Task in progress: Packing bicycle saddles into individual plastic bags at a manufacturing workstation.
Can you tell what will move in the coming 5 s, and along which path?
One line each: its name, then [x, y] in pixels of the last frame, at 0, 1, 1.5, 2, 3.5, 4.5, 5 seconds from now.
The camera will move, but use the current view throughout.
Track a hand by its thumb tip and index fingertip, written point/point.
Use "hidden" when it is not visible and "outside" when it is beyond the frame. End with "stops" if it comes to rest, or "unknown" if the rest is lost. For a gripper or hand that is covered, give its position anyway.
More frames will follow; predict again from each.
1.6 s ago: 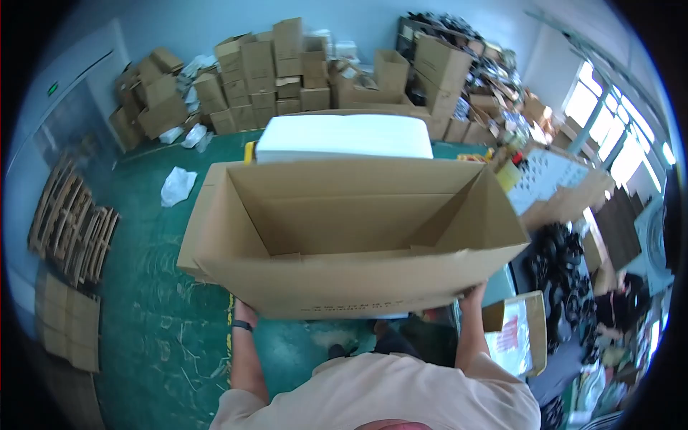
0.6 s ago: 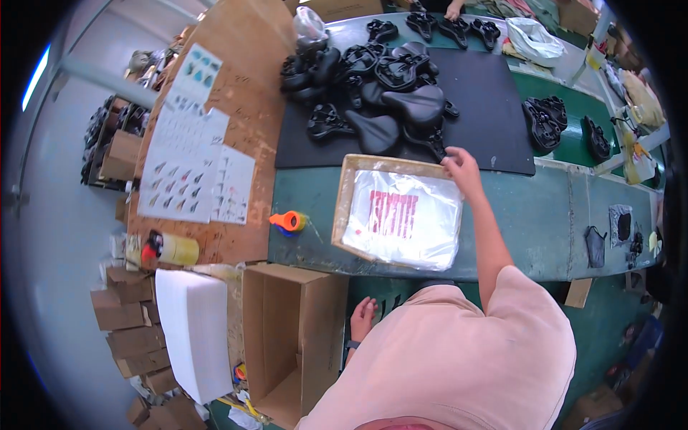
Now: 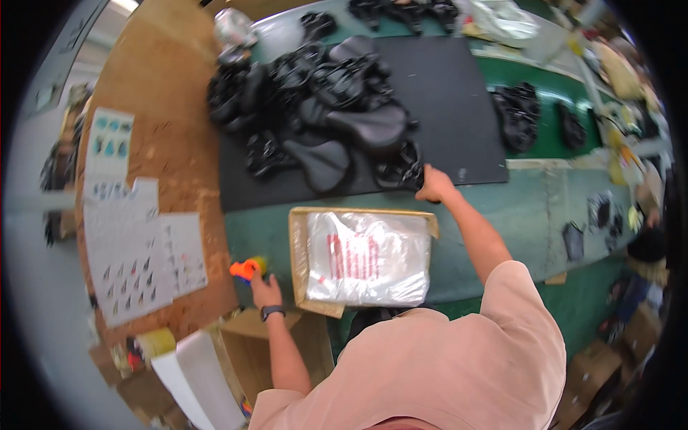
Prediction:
orange tape dispenser: [249, 269] [278, 291] stops
black bicycle saddle: [401, 167] [466, 265] [466, 266] [469, 276] [384, 235] [254, 253] [254, 253]
black bicycle saddle: [371, 126] [371, 126] [371, 126] [371, 126] [371, 126] [459, 211] [457, 291]
clear plastic bag with red print: hidden [367, 259] [366, 255] [369, 250] [341, 270] [251, 253] [251, 253]
left hand: [272, 276]/[257, 271] [379, 255]/[374, 256] [412, 260]/[407, 257] [419, 259]/[413, 259] [294, 268]/[299, 271] [420, 253]/[414, 250] [404, 252]/[405, 252]
right hand: [419, 195]/[428, 171] [461, 294]/[486, 273] [465, 301]/[486, 276] [470, 283]/[459, 292] [379, 301]/[375, 264] [469, 224]/[485, 217] [451, 307]/[450, 306]

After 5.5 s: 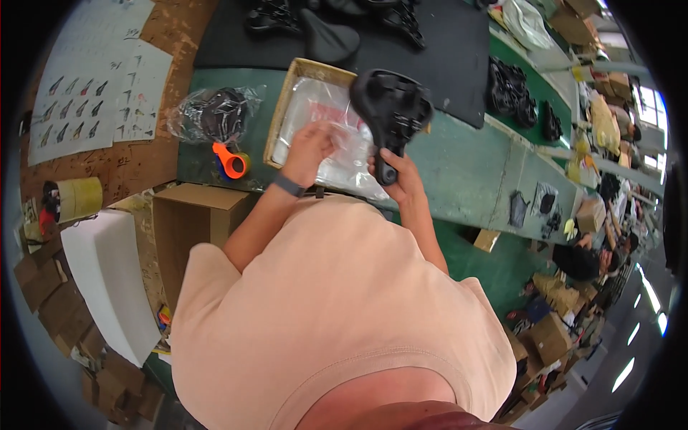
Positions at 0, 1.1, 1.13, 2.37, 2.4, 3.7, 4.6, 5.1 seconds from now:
black bicycle saddle: [390, 116] [247, 67] stops
black bicycle saddle: [330, 39] [331, 58] [337, 56] [424, 160] [418, 149] [226, 32] [220, 40] [220, 40]
black bicycle saddle: [403, 21] [403, 21] [403, 21] [403, 21] [403, 21] [405, 27] [445, 190] [381, 110]
clear plastic bag with red print: [339, 145] [247, 67] stops
clear plastic bag with red print: hidden [336, 140] [336, 140] [340, 135] [341, 134] [217, 38] stops
clear plastic bag with red print: hidden hidden hidden hidden hidden [359, 82] [345, 136] [334, 138]
left hand: [326, 129]/[333, 131] [390, 141]/[392, 138] [395, 150]/[396, 146] [369, 151]/[369, 148] [368, 151]/[368, 148] [309, 59]/[302, 50] [370, 140]/[371, 142] [306, 136]/[313, 134]
right hand: [386, 152]/[380, 145] [325, 38]/[346, 17] [333, 37]/[353, 20] [408, 192]/[408, 175] [404, 187]/[402, 170] [407, 43]/[429, 34] [435, 205]/[427, 201] [381, 147]/[372, 142]

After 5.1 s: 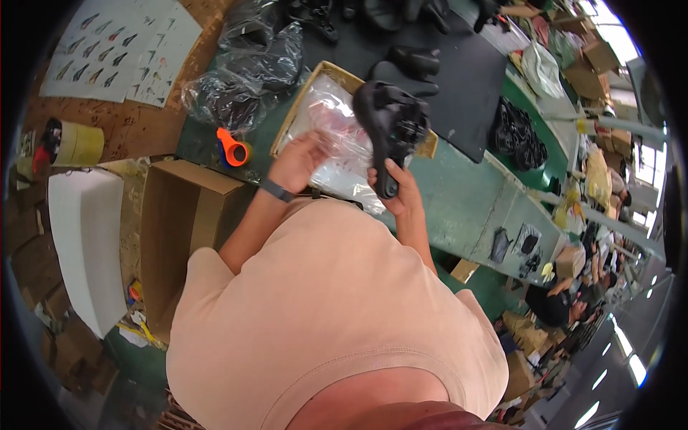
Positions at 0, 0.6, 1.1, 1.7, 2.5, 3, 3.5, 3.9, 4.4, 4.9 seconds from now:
black bicycle saddle: [390, 127] [375, 113] [234, 28] [219, 57] [219, 57] hidden hidden hidden hidden hidden
black bicycle saddle: [401, 80] [401, 80] [401, 80] [434, 116] [425, 147] [376, 132] [424, 131] [333, 51] [263, 30] [263, 30]
black bicycle saddle: [414, 59] [414, 59] [414, 59] [414, 59] [414, 59] [414, 59] [414, 59] [414, 59] [429, 93] [418, 230]
clear plastic bag with red print: [342, 145] [370, 93] [234, 20] [219, 57] [219, 57] hidden hidden hidden hidden hidden
clear plastic bag with red print: hidden hidden [359, 121] [346, 144] [356, 158] [342, 175] [341, 138] [298, 53] [261, 27] [261, 27]
clear plastic bag with red print: hidden hidden hidden hidden hidden hidden hidden [385, 77] [362, 127] [349, 145]
left hand: [319, 137]/[326, 136] [396, 100]/[413, 93] [302, 5]/outside [393, 176]/[391, 155] [369, 178]/[378, 167] [351, 169]/[348, 167] [326, 67]/[340, 68] outside [388, 151]/[386, 146] [389, 174]/[384, 166]
right hand: [389, 162]/[380, 155] [377, 143]/[388, 121] [424, 116]/[418, 105] [438, 141]/[453, 133] [414, 212]/[397, 174] [371, 194]/[361, 174] [406, 170]/[419, 137] [427, 57]/[429, 51] [440, 83]/[455, 86] [409, 251]/[424, 249]

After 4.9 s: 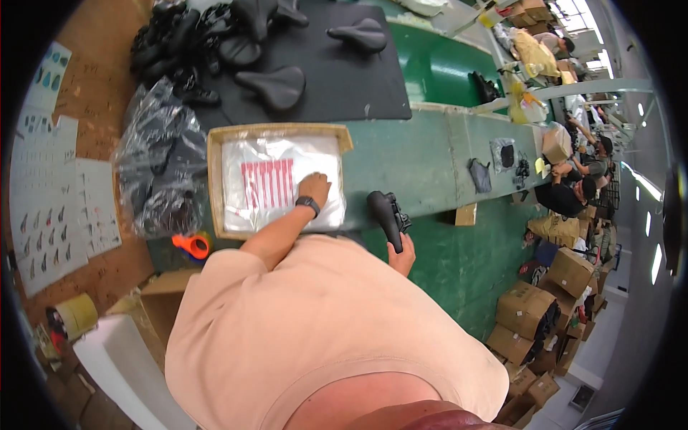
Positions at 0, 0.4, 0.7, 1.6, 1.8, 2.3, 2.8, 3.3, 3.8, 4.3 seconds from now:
black bicycle saddle: [387, 217] [366, 227] [373, 199] [303, 170] [333, 142] [176, 153] [155, 145] stops
black bicycle saddle: [275, 86] [275, 86] [275, 86] [275, 86] [275, 86] [275, 86] [305, 107] [401, 212] [312, 170] [312, 161]
clear plastic bag with red print: [282, 183] [281, 182] [278, 185] [290, 214] [269, 208] [166, 161] [153, 145] stops
clear plastic bag with red print: hidden hidden hidden hidden hidden [281, 169] [281, 181] [287, 184] [288, 197] [292, 217]
left hand: [331, 186]/[323, 181] [325, 181]/[323, 182] [312, 183]/[311, 188] [310, 214]/[316, 212] [211, 209]/[217, 201] [144, 140]/[141, 134] [330, 180]/[323, 178] [314, 183]/[315, 183] [310, 195]/[312, 194] [228, 205]/[235, 207]
right hand: [389, 241]/[401, 231] [374, 245]/[377, 235] [381, 231]/[380, 225] [338, 202]/[329, 196] [356, 187]/[340, 177] [230, 110]/[228, 98] [300, 95]/[310, 79] [404, 222]/[408, 218] [338, 209]/[334, 190] [335, 204]/[327, 176]

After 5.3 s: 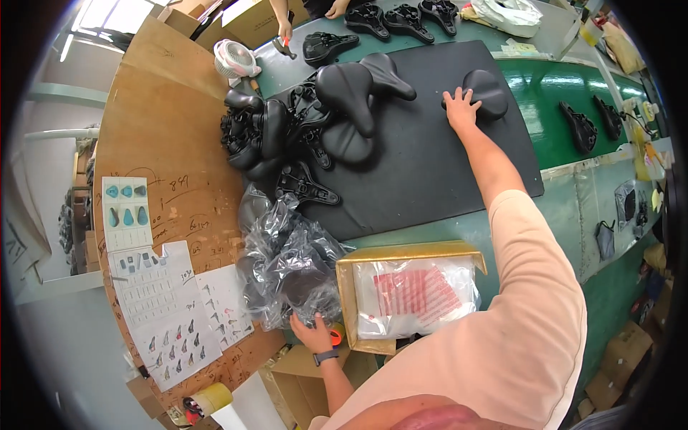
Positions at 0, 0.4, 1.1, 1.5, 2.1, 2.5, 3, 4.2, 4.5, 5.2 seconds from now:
black bicycle saddle: [483, 95] [481, 142] [520, 283] [514, 278] [512, 277] [524, 304] [520, 298] [474, 325] [412, 342] [337, 296]
clear plastic bag with red print: [416, 296] [416, 296] [416, 296] [416, 296] [416, 296] [415, 287] [412, 295] [401, 354] [420, 373] [304, 327]
left hand: [317, 314]/[295, 311] [364, 302]/[348, 292] [518, 314]/[540, 272] [520, 290]/[523, 251] [513, 262]/[507, 260] [440, 303]/[416, 292] [433, 327]/[427, 319] [356, 378]/[361, 375] [407, 371]/[413, 369] [317, 377]/[315, 376]
right hand: [456, 106]/[452, 92] [493, 184]/[488, 178] [502, 317]/[524, 300] [505, 318]/[525, 298] [513, 316]/[535, 290] [535, 326]/[530, 324] [519, 322]/[520, 317] [467, 369]/[468, 349] [424, 385]/[421, 369] [361, 336]/[358, 316]

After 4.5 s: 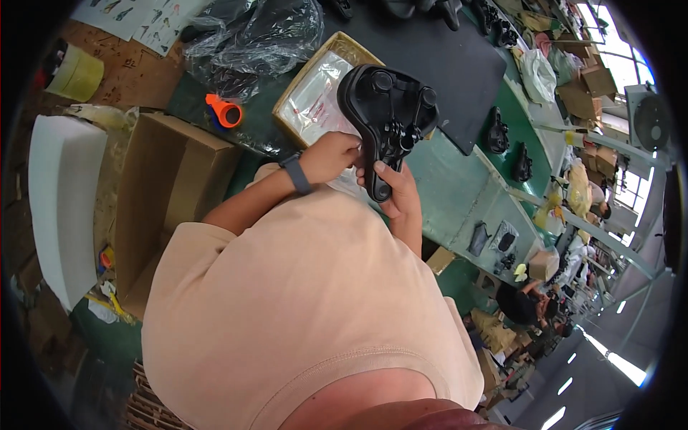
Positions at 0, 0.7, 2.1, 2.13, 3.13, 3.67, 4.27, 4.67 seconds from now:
black bicycle saddle: [387, 116] [348, 37] [285, 18] [285, 18] [285, 18] [285, 18] [285, 18] hidden
black bicycle saddle: hidden hidden [424, 172] [423, 185] [409, 198] [430, 182] [353, 115] outside
clear plastic bag with red print: [349, 172] [337, 22] [285, 18] [285, 18] [285, 18] [285, 18] [285, 18] hidden
clear plastic bag with red print: hidden hidden [352, 111] [355, 112] [355, 123] [366, 177] [341, 107] [318, 8]
left hand: [356, 148]/[358, 153] [347, 34]/[348, 31] [342, 134]/[350, 117] [347, 136]/[353, 120] [361, 138]/[360, 137] [382, 178]/[383, 180] [367, 120]/[366, 120] [313, 41]/[308, 28]
right hand: [378, 166]/[373, 153] [346, 77]/[354, 62] [427, 176]/[428, 190] [424, 190]/[425, 204] [393, 222]/[414, 212] [405, 203]/[399, 184] [348, 166]/[373, 129] [324, 111]/[325, 79]

